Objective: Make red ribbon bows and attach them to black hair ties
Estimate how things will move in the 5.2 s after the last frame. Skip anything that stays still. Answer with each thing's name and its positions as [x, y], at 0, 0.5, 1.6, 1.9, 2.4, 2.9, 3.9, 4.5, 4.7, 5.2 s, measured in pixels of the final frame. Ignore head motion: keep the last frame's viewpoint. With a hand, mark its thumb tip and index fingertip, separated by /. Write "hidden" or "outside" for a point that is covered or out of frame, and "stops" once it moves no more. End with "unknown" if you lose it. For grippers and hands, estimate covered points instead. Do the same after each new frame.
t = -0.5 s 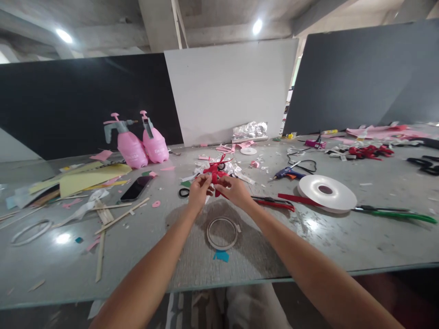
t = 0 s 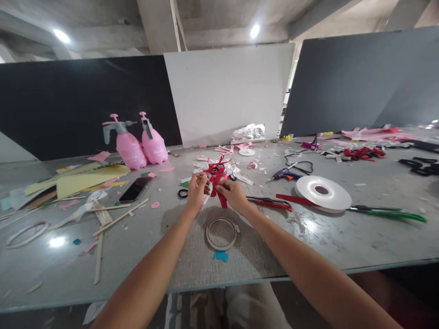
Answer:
left hand: [207, 176]/[206, 176] [224, 191]/[218, 194] [214, 181]/[212, 185] [219, 184]/[216, 188] [220, 186]/[215, 189] [217, 182]/[214, 185] [218, 183]/[217, 182] [217, 183]/[216, 186] [215, 182]/[215, 184] [217, 181]/[219, 184]
right hand: [217, 186]/[218, 190] [229, 179]/[224, 167] [222, 179]/[224, 184] [222, 179]/[224, 185] [227, 179]/[225, 180] [221, 181]/[220, 181] [222, 182]/[220, 178] [220, 188]/[217, 178] [220, 189]/[216, 179] [225, 178]/[227, 183]

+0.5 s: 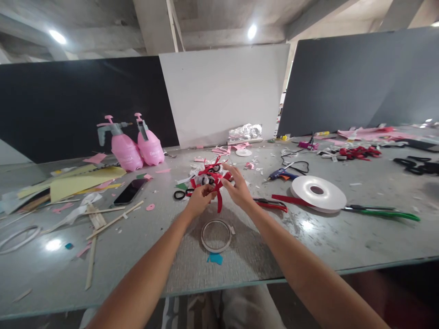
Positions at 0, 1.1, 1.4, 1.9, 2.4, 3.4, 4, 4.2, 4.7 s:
left hand: [219, 193]/[214, 196] [208, 183]/[207, 188] [214, 187]/[211, 190] [215, 189]/[210, 191] [211, 185]/[209, 188] [212, 185]/[213, 184] [212, 186]/[211, 188] [210, 184]/[210, 187] [212, 184]/[214, 186]
right hand: [223, 181]/[219, 170] [217, 182]/[219, 186] [217, 182]/[219, 187] [221, 181]/[220, 182] [215, 184]/[215, 184] [217, 184]/[215, 180] [215, 190]/[212, 180] [215, 192]/[211, 181] [220, 180]/[222, 185]

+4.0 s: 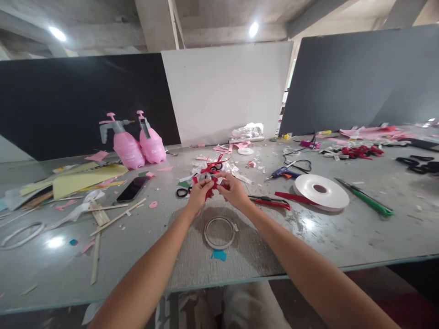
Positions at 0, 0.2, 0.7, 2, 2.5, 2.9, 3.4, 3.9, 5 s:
red ribbon piece: [214, 185] [212, 186] [218, 184] [220, 187] [222, 169] [223, 184] [219, 180] [217, 175] [212, 181]
left hand: [215, 183]/[214, 185] [213, 181]/[213, 184] [215, 181]/[217, 183] [224, 188]/[223, 186] [202, 185]/[206, 176] [228, 187]/[229, 189] [216, 177]/[213, 187] [202, 170]/[204, 181] [206, 174]/[207, 182]
right hand: [218, 187]/[215, 177] [218, 189]/[214, 178] [223, 177]/[225, 182] [225, 174]/[227, 180] [246, 161]/[248, 161] [235, 168]/[235, 166] [234, 172]/[230, 181] [237, 167]/[232, 176] [220, 179]/[220, 178]

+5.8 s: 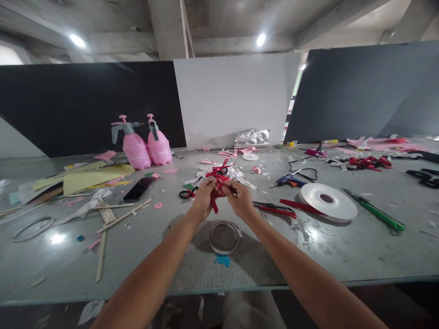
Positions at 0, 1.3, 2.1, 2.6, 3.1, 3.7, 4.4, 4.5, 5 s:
red ribbon piece: [219, 186] [222, 186] [218, 186] [217, 188] [221, 188] [222, 190] [219, 198] [220, 193] [221, 188]
left hand: [218, 180]/[216, 184] [218, 182]/[213, 178] [212, 179]/[211, 180] [222, 185]/[215, 178] [224, 192]/[219, 171] [223, 192]/[222, 179] [221, 193]/[223, 182] [215, 186]/[215, 180] [216, 186]/[217, 186]
right hand: [222, 187]/[221, 190] [228, 181]/[229, 185] [228, 182]/[230, 186] [222, 189]/[218, 189] [226, 183]/[224, 185] [224, 188]/[227, 192] [221, 201]/[220, 201] [221, 194]/[222, 194] [226, 188]/[227, 188]

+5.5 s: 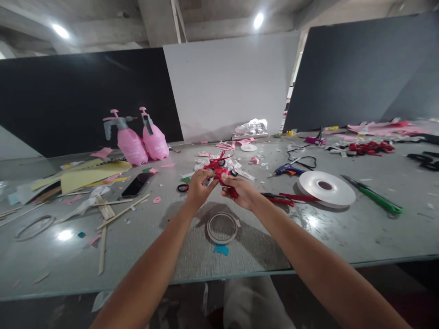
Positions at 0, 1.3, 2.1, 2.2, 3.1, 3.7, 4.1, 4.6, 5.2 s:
left hand: [219, 181]/[217, 178] [209, 174]/[204, 177] [218, 177]/[213, 180] [217, 177]/[215, 179] [222, 181]/[218, 184] [210, 172]/[207, 176] [213, 173]/[216, 178] [224, 184]/[218, 192] [225, 183]/[223, 181]
right hand: [221, 180]/[222, 180] [214, 186]/[215, 184] [217, 181]/[219, 185] [217, 180]/[219, 183] [224, 175]/[225, 179] stops

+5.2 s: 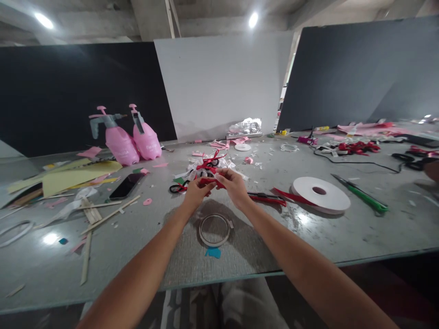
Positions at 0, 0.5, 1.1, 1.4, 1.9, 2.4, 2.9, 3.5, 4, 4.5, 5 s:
left hand: [217, 184]/[215, 182] [209, 176]/[210, 179] [217, 184]/[214, 186] [216, 183]/[213, 184] [213, 180]/[214, 181] [209, 176]/[205, 185] unknown
right hand: [216, 176]/[216, 174] [216, 175]/[214, 176] [219, 172]/[219, 176] [214, 177]/[217, 183] [219, 174]/[219, 180] [221, 172]/[221, 178] [215, 177]/[216, 182] [218, 172]/[219, 178] [222, 170]/[222, 175] [220, 171]/[220, 176] [217, 173]/[218, 178]

